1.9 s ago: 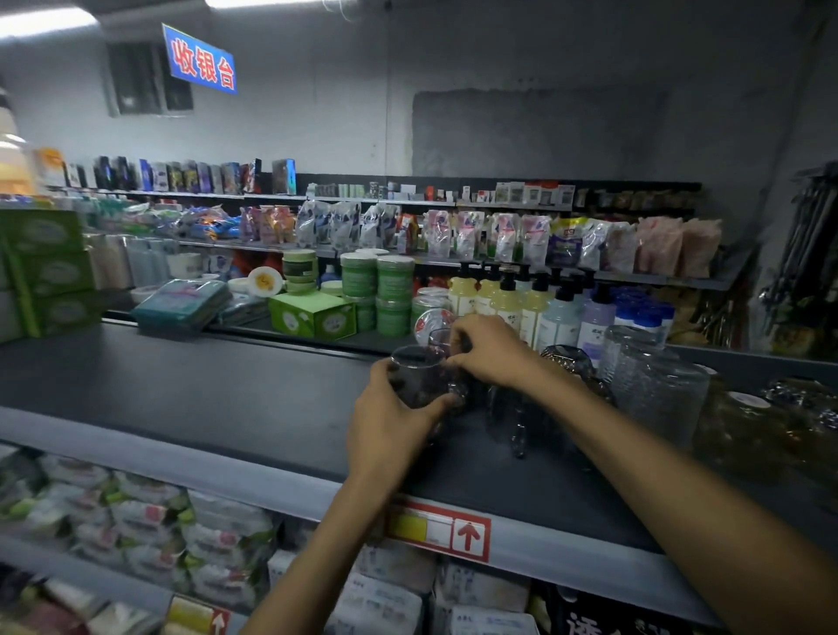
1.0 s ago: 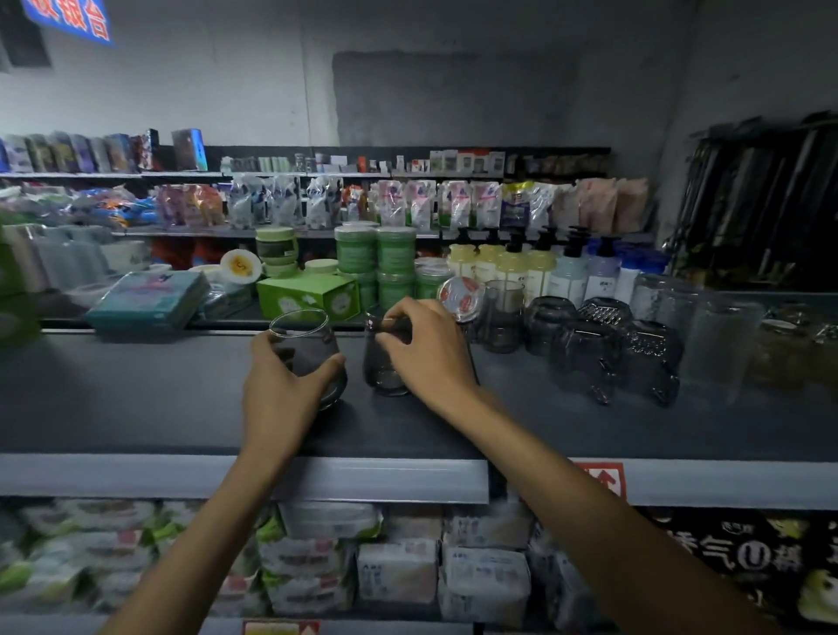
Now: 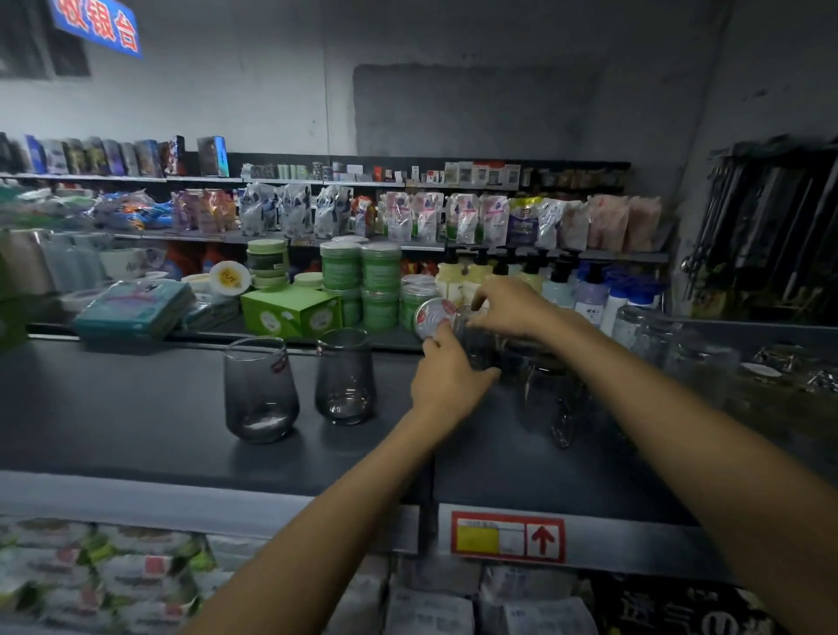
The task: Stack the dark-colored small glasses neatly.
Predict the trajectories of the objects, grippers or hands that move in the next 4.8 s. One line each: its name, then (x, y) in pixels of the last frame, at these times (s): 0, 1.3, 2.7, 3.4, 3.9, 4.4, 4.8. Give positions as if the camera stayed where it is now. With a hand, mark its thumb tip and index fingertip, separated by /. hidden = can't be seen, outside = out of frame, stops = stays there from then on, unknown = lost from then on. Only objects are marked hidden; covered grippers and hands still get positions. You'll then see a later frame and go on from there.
smoky gray glass tumbler: (344, 376) (344, 376) (344, 376) (348, 378) (351, 380) (400, 319) (449, 325)
left hand: (498, 370)/(447, 327) (482, 322)/(472, 283) (486, 358)/(447, 329) (415, 362)/(400, 319) (364, 372)/(360, 324) (393, 324)/(362, 285) (444, 362)/(416, 331)
right hand: (464, 326)/(477, 315) (523, 322)/(518, 318) (541, 401)/(541, 370) (461, 377)/(458, 340) (339, 420)/(350, 380) (426, 352)/(432, 288) (476, 332)/(474, 277)

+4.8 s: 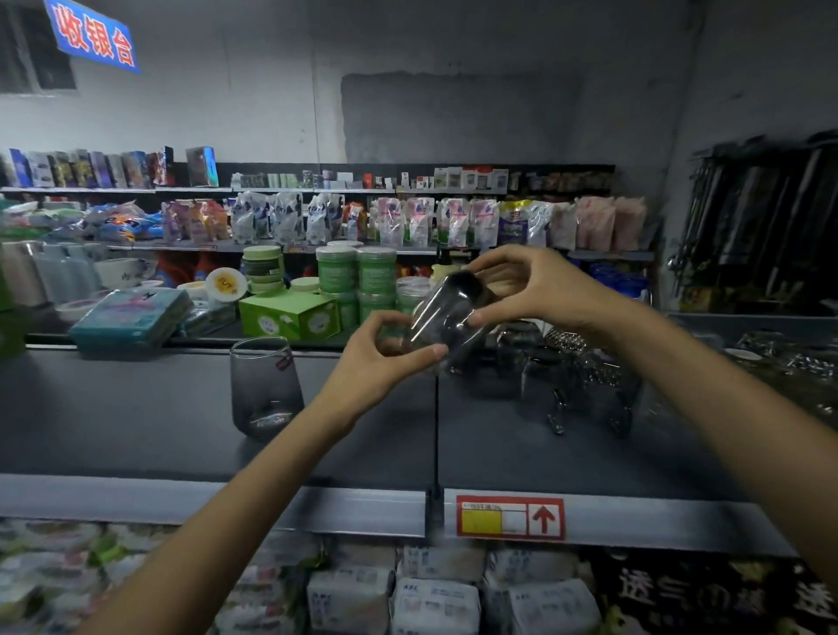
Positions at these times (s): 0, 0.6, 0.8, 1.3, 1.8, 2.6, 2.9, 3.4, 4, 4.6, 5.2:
smoky gray glass with red sticker: (266, 388) (266, 388) (266, 388) (266, 388) (266, 388) (266, 388) (266, 388) (266, 388) (256, 370) (391, 390) (476, 395)
smoky gray glass tumbler: (448, 318) (469, 368) (469, 370) (470, 366) (470, 364) (469, 364) (469, 364) (467, 347) stops
left hand: (444, 354)/(416, 326) (470, 401)/(445, 368) (472, 401)/(447, 373) (481, 377)/(452, 355) (482, 374)/(450, 353) (480, 375)/(446, 348) (481, 376)/(446, 350) (301, 348)/(297, 324) (275, 368)/(253, 321) (375, 425)/(356, 371) (478, 445)/(462, 392)
right hand: (474, 323)/(470, 273) (474, 369)/(473, 322) (473, 370)/(468, 327) (477, 356)/(477, 329) (478, 359)/(473, 324) (481, 357)/(470, 326) (480, 362)/(470, 326) (336, 397)/(344, 336) (250, 420)/(278, 359) (399, 417)/(447, 352) (483, 419)/(506, 358)

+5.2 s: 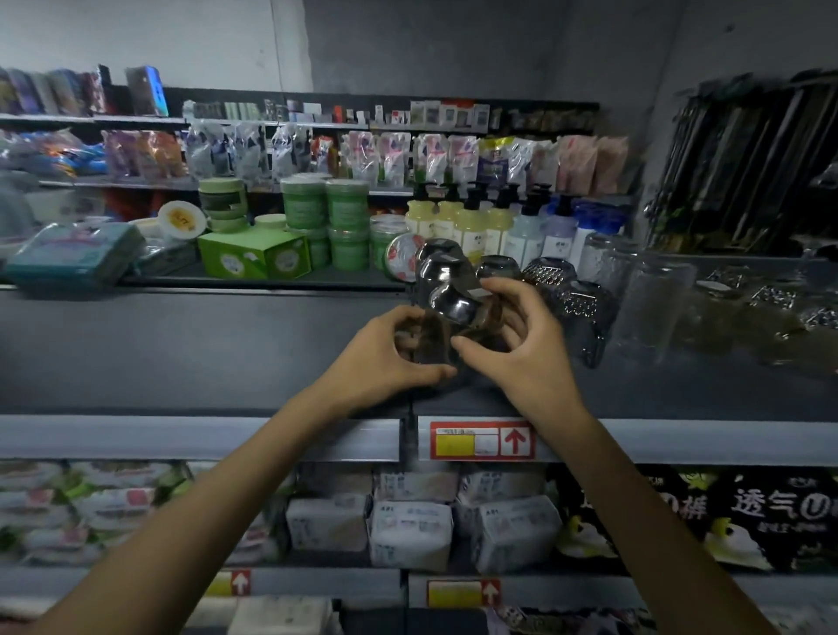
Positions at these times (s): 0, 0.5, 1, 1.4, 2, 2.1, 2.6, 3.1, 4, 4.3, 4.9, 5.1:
dark smooth glass mug with handle: (521, 322) (521, 322) (521, 322) (521, 322) (521, 322) (521, 322) (521, 322) (521, 322) (521, 322) (528, 327) (543, 337) (538, 334)
left hand: (452, 374)/(437, 324) (460, 371)/(440, 327) (453, 366)/(424, 332) (449, 358)/(422, 324) (448, 351)/(423, 309) (451, 352)/(424, 306) (462, 350)/(420, 304) (458, 345)/(430, 306) (457, 346)/(424, 308) (450, 330)/(413, 302) (575, 313)/(571, 279) (560, 313)/(547, 313)
right hand: (458, 347)/(483, 286) (459, 344)/(477, 285) (465, 350)/(463, 287) (473, 354)/(468, 289) (481, 350)/(475, 287) (482, 350)/(475, 288) (491, 270)/(470, 242) (463, 267)/(473, 300) (475, 331)/(473, 274) (503, 335)/(501, 282) (555, 362)/(553, 348) (550, 372)/(552, 372)

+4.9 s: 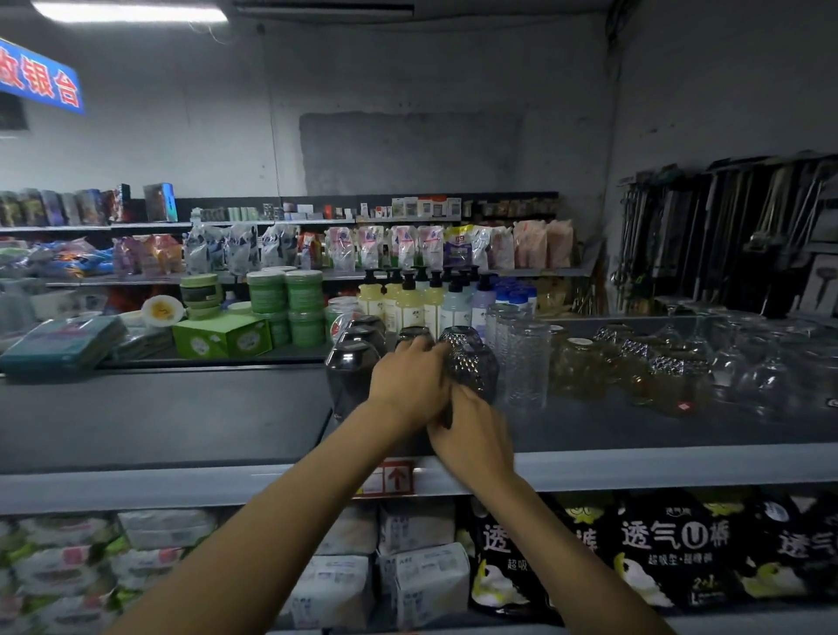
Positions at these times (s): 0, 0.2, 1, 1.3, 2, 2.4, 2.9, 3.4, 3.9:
dark smooth glass mug with handle: (432, 390) (431, 388) (428, 380) (419, 377) stops
left hand: (444, 367)/(447, 341) (438, 369)/(435, 370) (430, 378)/(426, 360) (433, 401)/(406, 370) (418, 397)/(411, 411) (420, 399)/(412, 414) (421, 402)/(412, 413) (422, 395)/(414, 412) (417, 400)/(408, 397)
right hand: (430, 408)/(433, 397) (429, 417)/(433, 417) (467, 400)/(443, 378) (448, 313)/(431, 305) (408, 343)/(411, 328) (411, 342)/(413, 329) (407, 331)/(416, 325) (420, 361)/(415, 349) (415, 358)/(411, 348)

